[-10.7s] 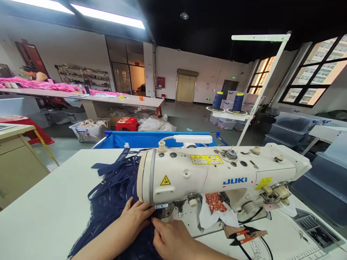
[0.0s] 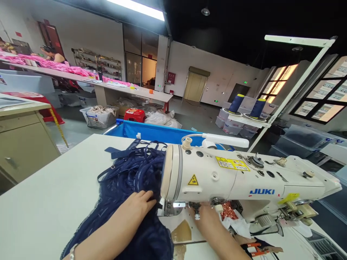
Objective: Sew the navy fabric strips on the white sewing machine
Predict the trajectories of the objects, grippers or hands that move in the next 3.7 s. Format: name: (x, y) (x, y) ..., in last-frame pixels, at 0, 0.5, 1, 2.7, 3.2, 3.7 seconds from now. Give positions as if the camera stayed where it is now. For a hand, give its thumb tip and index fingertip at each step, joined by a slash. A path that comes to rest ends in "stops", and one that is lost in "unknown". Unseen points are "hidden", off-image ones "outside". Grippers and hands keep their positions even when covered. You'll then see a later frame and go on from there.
navy lace garment piece: (136, 219) (136, 219) (137, 224) (138, 227) (139, 230) (141, 227)
left hand: (147, 206)/(157, 206) (163, 209)/(160, 205) (168, 214)/(172, 217) (158, 210)/(166, 211) (160, 217)/(168, 207) (157, 215)/(167, 205)

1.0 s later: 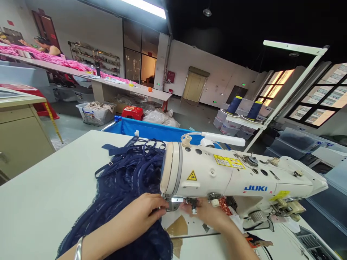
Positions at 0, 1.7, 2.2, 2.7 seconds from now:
left hand: (166, 209)/(169, 212) (156, 206)/(164, 207) (158, 213)/(165, 204) (155, 210)/(165, 201)

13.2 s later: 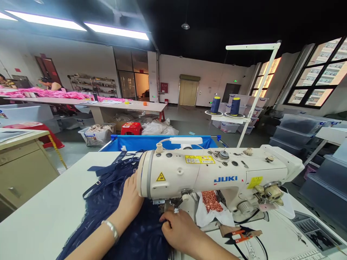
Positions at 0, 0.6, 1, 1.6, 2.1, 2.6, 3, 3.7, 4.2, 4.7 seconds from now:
navy lace garment piece: (133, 220) (134, 233) (137, 233) (137, 237) (136, 238) (139, 240) (140, 239) (141, 237) stops
left hand: (140, 185)/(147, 176) (139, 220)/(160, 216) (144, 211)/(151, 213) (142, 210)/(155, 209) (128, 212)/(145, 204) (142, 219)/(157, 211) (142, 217)/(158, 210) (142, 216)/(157, 210) (143, 214)/(156, 210) (141, 214)/(158, 208)
right hand: (166, 223)/(158, 221) (166, 228)/(156, 227) (163, 221)/(160, 216) (174, 229)/(167, 229) (169, 218)/(168, 220) (173, 212)/(164, 206) (174, 210)/(163, 206) (168, 212)/(164, 207) unknown

